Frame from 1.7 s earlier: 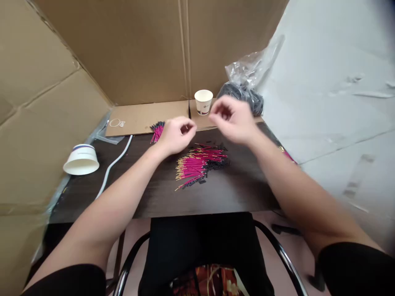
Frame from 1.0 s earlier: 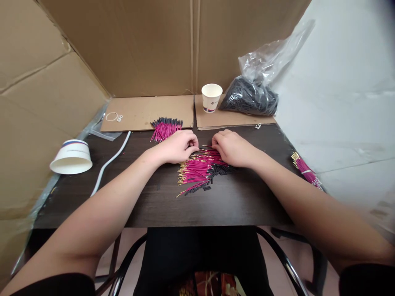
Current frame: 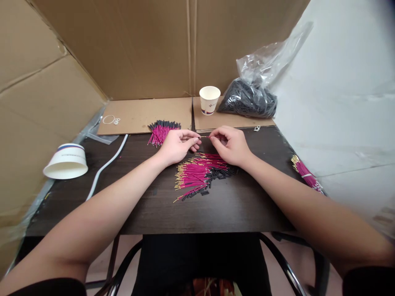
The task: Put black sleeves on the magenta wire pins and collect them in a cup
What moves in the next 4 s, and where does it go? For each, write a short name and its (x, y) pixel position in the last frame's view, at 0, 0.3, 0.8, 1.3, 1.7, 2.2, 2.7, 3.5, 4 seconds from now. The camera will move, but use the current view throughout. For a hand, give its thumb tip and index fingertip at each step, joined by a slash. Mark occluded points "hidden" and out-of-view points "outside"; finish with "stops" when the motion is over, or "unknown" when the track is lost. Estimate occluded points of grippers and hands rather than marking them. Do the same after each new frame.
magenta wire pin: (206, 137) (205, 138) (206, 141) (206, 141) (209, 138) (212, 134) (219, 129) (210, 143) (208, 136)
left hand: (199, 140)/(201, 139) (199, 141)/(201, 139) (201, 143)/(204, 142) (202, 145)/(205, 143) (199, 143)/(200, 143) (204, 150)/(205, 151) (203, 152)/(202, 154) (207, 149)/(207, 148) (204, 140)/(203, 146)
right hand: (212, 138)/(211, 141) (212, 139)/(210, 142) (211, 141)/(210, 145) (209, 142)/(208, 146) (215, 138)/(214, 142) (216, 136)/(214, 139) (222, 132)/(222, 135) (214, 146)/(214, 150) (212, 136)/(213, 138)

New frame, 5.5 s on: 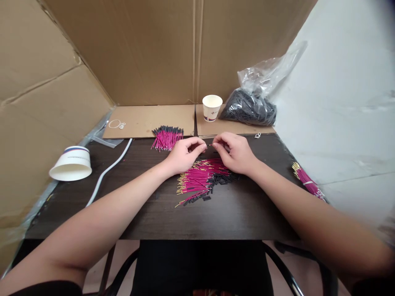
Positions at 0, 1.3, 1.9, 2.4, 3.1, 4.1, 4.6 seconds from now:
magenta wire pin: (210, 146) (211, 143) (211, 144) (193, 136) hidden hidden hidden
small black sleeve: (206, 146) (207, 143) (213, 136) (193, 130) hidden hidden hidden
left hand: (207, 146)/(206, 151) (210, 153)/(207, 147) (211, 152)/(211, 156) (193, 141)/(191, 148) (183, 141)/(181, 143) (198, 147)/(203, 144) (203, 156)/(204, 157)
right hand: (214, 144)/(215, 148) (213, 142)/(214, 146) (209, 142)/(211, 147) (211, 148)/(210, 149) (208, 163)/(208, 158) (213, 163)/(214, 165) (213, 146)/(216, 148)

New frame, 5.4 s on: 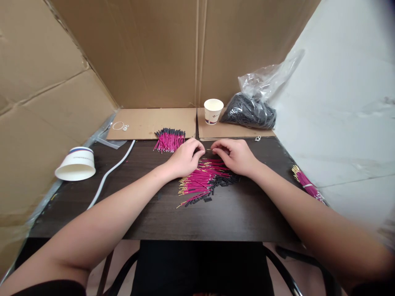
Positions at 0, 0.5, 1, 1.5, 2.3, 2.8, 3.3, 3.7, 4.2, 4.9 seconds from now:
small black sleeve: (205, 150) (204, 149) (205, 151) (205, 151) (206, 151) (207, 143) (215, 138) (210, 145) (204, 142) hidden
left hand: (201, 152)/(202, 155) (200, 149)/(201, 152) (202, 151)/(202, 155) (202, 152)/(202, 154) (202, 151)/(202, 154) (205, 150)/(206, 149) (212, 154)/(210, 154) (210, 149)/(210, 147) (207, 143)/(204, 145) (209, 150)/(207, 150)

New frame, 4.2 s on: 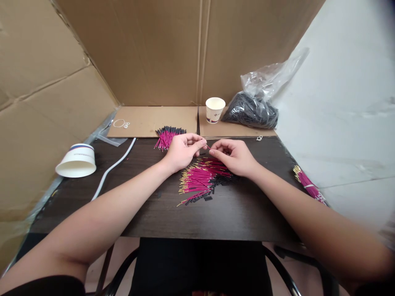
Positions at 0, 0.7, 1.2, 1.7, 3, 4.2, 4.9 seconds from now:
magenta wire pin: (208, 149) (213, 142) hidden hidden hidden (211, 143) (212, 147)
left hand: (208, 142)/(205, 144) (210, 149)/(207, 149) (211, 152)/(209, 151) (211, 152)/(209, 151) (208, 150)/(208, 152) (203, 143)/(205, 142) (207, 148)/(209, 147)
right hand: (209, 152)/(211, 156) (216, 146)/(214, 150) (216, 155)/(215, 157) (220, 178)/(221, 178) (212, 155)/(214, 151) (218, 144)/(215, 146) (217, 147)/(214, 150)

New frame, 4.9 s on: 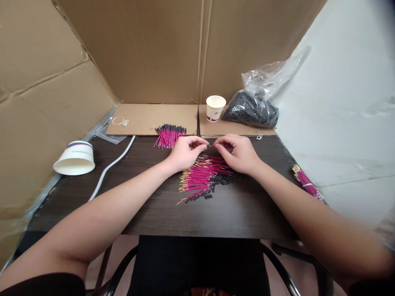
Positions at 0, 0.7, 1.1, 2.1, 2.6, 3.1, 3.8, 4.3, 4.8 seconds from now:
magenta wire pin: (212, 146) (212, 146) (215, 139) (199, 135) hidden hidden hidden hidden hidden
small black sleeve: (208, 145) (209, 146) (210, 136) (199, 128) hidden hidden hidden hidden hidden
left hand: (207, 147)/(209, 145) (208, 148)/(209, 143) (208, 154)/(207, 144) (199, 141)/(196, 147) (183, 142)/(180, 145) (189, 141)/(188, 140) (201, 153)/(203, 155) (201, 155)/(202, 156) (204, 146)/(207, 143)
right hand: (217, 146)/(215, 149) (216, 146)/(214, 149) (215, 140)/(216, 144) (213, 145)/(213, 141) (215, 153)/(215, 154) (212, 159)/(213, 161) (216, 148)/(218, 150) (216, 147)/(215, 149) (216, 144)/(217, 144)

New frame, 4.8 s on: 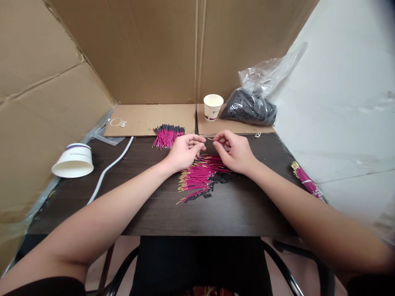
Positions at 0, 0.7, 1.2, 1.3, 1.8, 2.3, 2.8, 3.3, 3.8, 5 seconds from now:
magenta wire pin: (210, 139) (209, 143) (209, 147) (209, 147) (210, 147) (210, 147) (211, 143) (210, 145) (208, 148) (210, 151)
left hand: (202, 145)/(205, 142) (203, 144)/(205, 143) (205, 147)/(207, 145) (206, 148)/(208, 146) (207, 149)/(209, 147) (208, 150)/(209, 146) (209, 153)/(208, 146) (212, 147)/(209, 143) (210, 143)/(207, 142) (207, 149)/(204, 146)
right hand: (214, 143)/(215, 143) (214, 146)/(213, 147) (213, 147)/(212, 150) (213, 148)/(212, 151) (214, 148)/(212, 152) (213, 149)/(213, 151) (212, 143)/(211, 145) (207, 146)/(209, 147) (208, 148)/(208, 150) (217, 154)/(215, 156)

